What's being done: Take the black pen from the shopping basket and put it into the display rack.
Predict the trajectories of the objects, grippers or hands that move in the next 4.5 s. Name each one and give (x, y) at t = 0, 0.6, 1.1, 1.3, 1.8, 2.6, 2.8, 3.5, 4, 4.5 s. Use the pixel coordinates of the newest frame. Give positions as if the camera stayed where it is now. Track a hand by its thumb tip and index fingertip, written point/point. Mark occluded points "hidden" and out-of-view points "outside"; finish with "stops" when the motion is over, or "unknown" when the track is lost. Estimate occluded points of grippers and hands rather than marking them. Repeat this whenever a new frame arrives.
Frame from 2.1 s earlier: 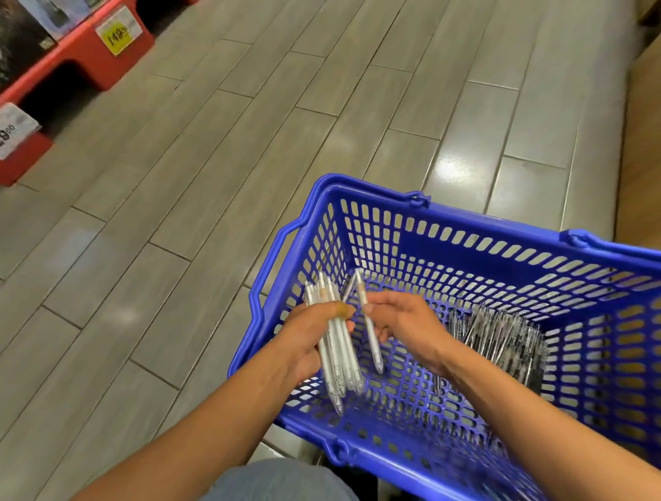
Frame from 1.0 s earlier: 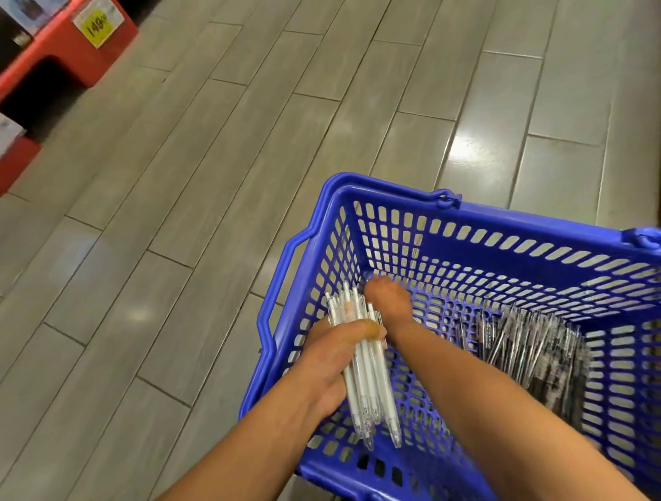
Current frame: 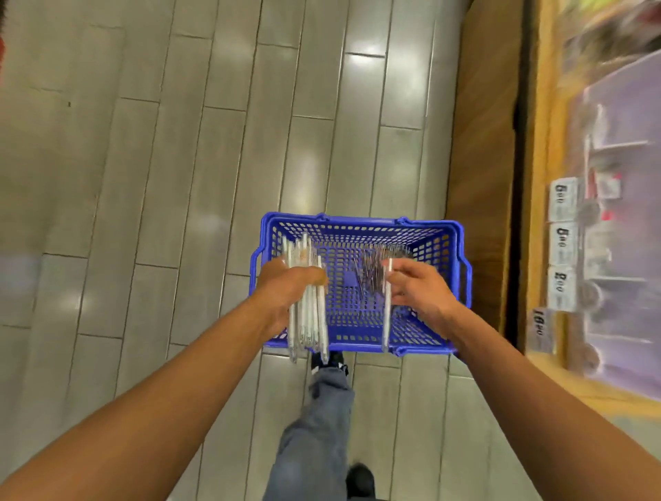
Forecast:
bunch of white pens: (306, 300) outside hidden hidden hidden hidden hidden hidden hidden hidden
white pen: (387, 306) outside hidden hidden hidden hidden hidden hidden hidden hidden
left hand: (324, 283)/(319, 269) outside unknown
right hand: (388, 276)/(378, 269) outside unknown

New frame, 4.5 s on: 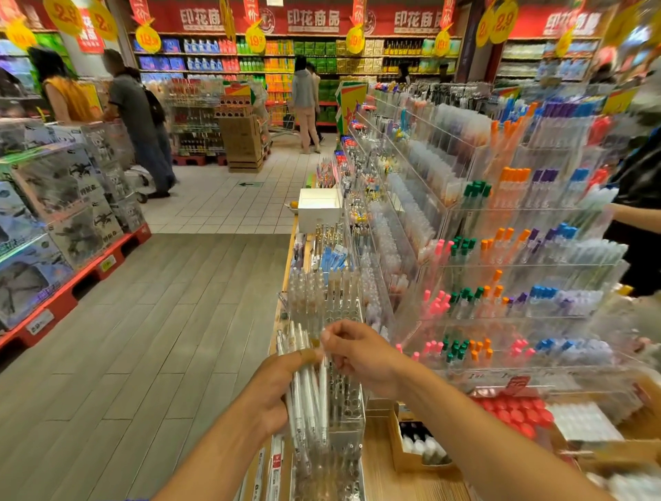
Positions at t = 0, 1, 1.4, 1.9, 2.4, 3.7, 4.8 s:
white pen: (324, 382) (339, 290) (330, 300) hidden hidden hidden hidden
white pen: hidden hidden hidden (317, 378) (333, 372) (335, 298) hidden
left hand: (329, 357)/(333, 362) (315, 364)/(318, 356) (314, 366)/(318, 357) (326, 371)/(333, 359) (335, 367)/(345, 358) (326, 355)/(328, 358) (322, 364)/(327, 361)
right hand: (319, 337)/(321, 343) (339, 271)/(344, 270) (328, 281)/(334, 278) (313, 345)/(316, 353) (329, 332)/(334, 336) (333, 306)/(343, 300) (352, 280)/(349, 288)

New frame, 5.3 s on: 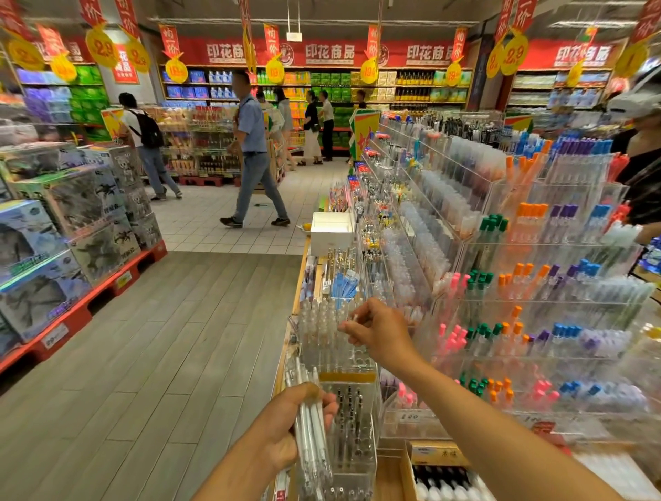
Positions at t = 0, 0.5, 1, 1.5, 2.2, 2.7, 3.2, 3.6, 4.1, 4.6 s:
bunch of white pens: (311, 429) (311, 428) (321, 421) (325, 424) (315, 426) (318, 421) (324, 431) (321, 428) (320, 424) (332, 428)
white pen: (347, 326) (336, 339) hidden hidden hidden hidden hidden hidden hidden hidden
white pen: hidden hidden hidden (347, 387) (354, 320) hidden hidden hidden hidden hidden
white pen: hidden hidden hidden hidden hidden hidden (344, 378) (372, 312) (352, 328) hidden
left hand: (331, 403)/(338, 405) (334, 405)/(340, 404) (339, 405)/(348, 406) (345, 388)/(357, 389) (333, 398)/(337, 400) (340, 393)/(347, 398) (342, 384)/(351, 388) (336, 392)/(337, 396) (339, 400)/(339, 399) (353, 399)/(360, 405)
right hand: (341, 324)/(354, 321) (334, 335)/(350, 329) (343, 360)/(346, 369) (350, 340)/(352, 349) (352, 311)/(358, 316) (342, 360)/(351, 373) (355, 339)/(354, 345) (371, 304)/(372, 309) (349, 318)/(354, 321) (341, 373)/(350, 389)

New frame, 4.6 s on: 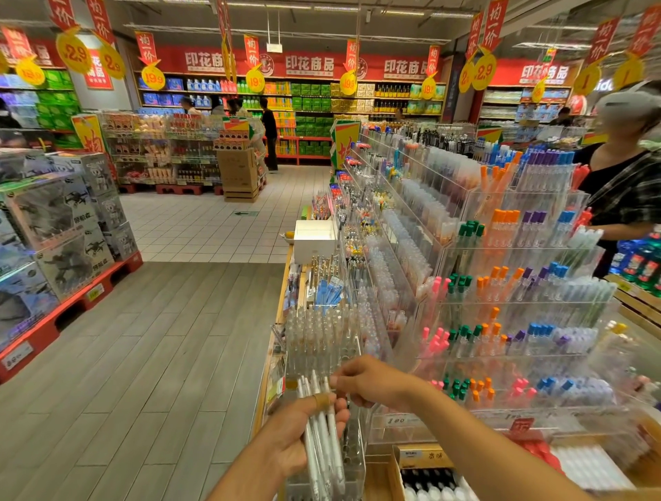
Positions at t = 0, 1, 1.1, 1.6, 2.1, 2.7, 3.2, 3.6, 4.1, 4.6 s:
white pen: (333, 429) (356, 326) (348, 334) (338, 337) hidden hidden hidden hidden hidden hidden
white pen: hidden hidden hidden hidden (334, 405) (359, 323) hidden hidden hidden hidden
white pen: hidden hidden hidden hidden hidden hidden hidden (330, 418) (350, 368) (361, 318)
left hand: (342, 405)/(349, 411) (327, 402)/(331, 409) (328, 404)/(330, 411) (327, 412)/(334, 419) (338, 395)/(351, 410) (333, 412)/(338, 412) (333, 412)/(337, 413) (344, 395)/(352, 396) (340, 403)/(350, 412) (327, 405)/(335, 406)
right hand: (329, 380)/(339, 395) (359, 312)/(355, 314) (349, 324)/(346, 326) (334, 341)/(344, 331) (336, 372)/(336, 378) (357, 310)/(361, 312) (349, 344)/(361, 356) (331, 372)/(322, 373) (365, 325)/(362, 329) (366, 302)/(366, 304)

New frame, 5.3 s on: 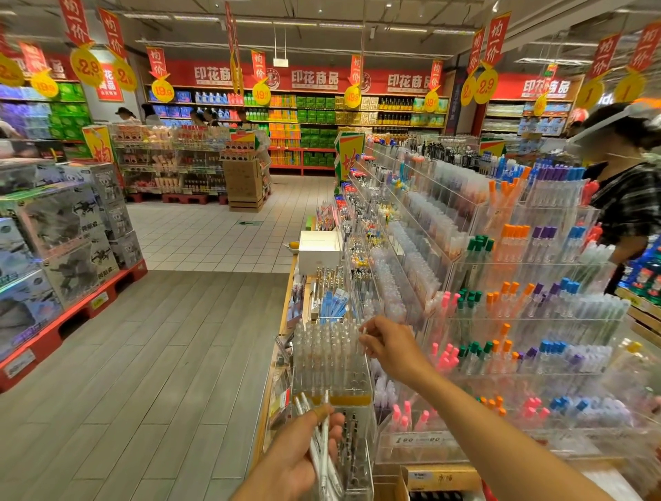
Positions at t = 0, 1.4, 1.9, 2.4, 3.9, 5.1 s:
bunch of white pens: (319, 446) (335, 455) (336, 450) (333, 449) (324, 454) (346, 463)
white pen: hidden (381, 331) (365, 353) hidden hidden hidden
left hand: (335, 409)/(346, 421) (344, 431)/(348, 423) (353, 433)/(358, 424) (351, 433)/(356, 423) (342, 430)/(349, 432) (365, 441)/(371, 429)
right hand: (361, 336)/(363, 337) (381, 323)/(383, 332) (362, 344)/(370, 354) (358, 358)/(389, 372) (352, 341)/(365, 342) (340, 405)/(348, 423)

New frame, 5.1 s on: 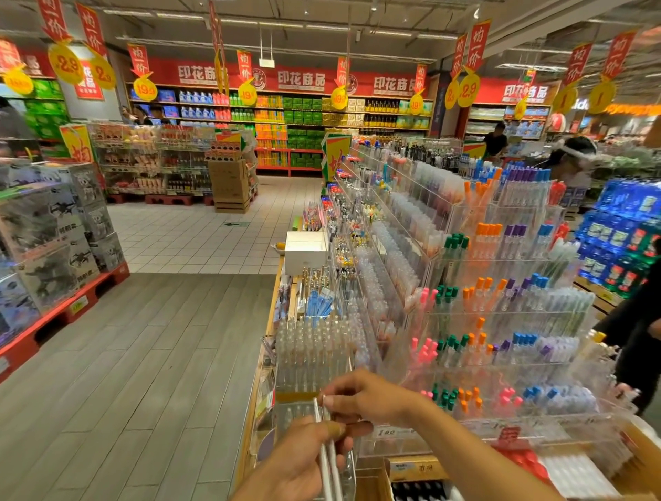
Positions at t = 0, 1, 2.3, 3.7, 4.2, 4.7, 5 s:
white pen: (332, 450) (346, 334) hidden hidden hidden hidden hidden
white pen: hidden (319, 456) (349, 390) hidden hidden hidden hidden
left hand: (346, 433)/(352, 422) (316, 409)/(333, 421) (342, 399)/(350, 399) (292, 435)/(297, 431) (225, 499)/(236, 496) outside outside
right hand: (322, 398)/(329, 416) (341, 329)/(359, 327) (360, 348)/(359, 356) (350, 373)/(354, 379) (338, 417)/(327, 424) outside outside

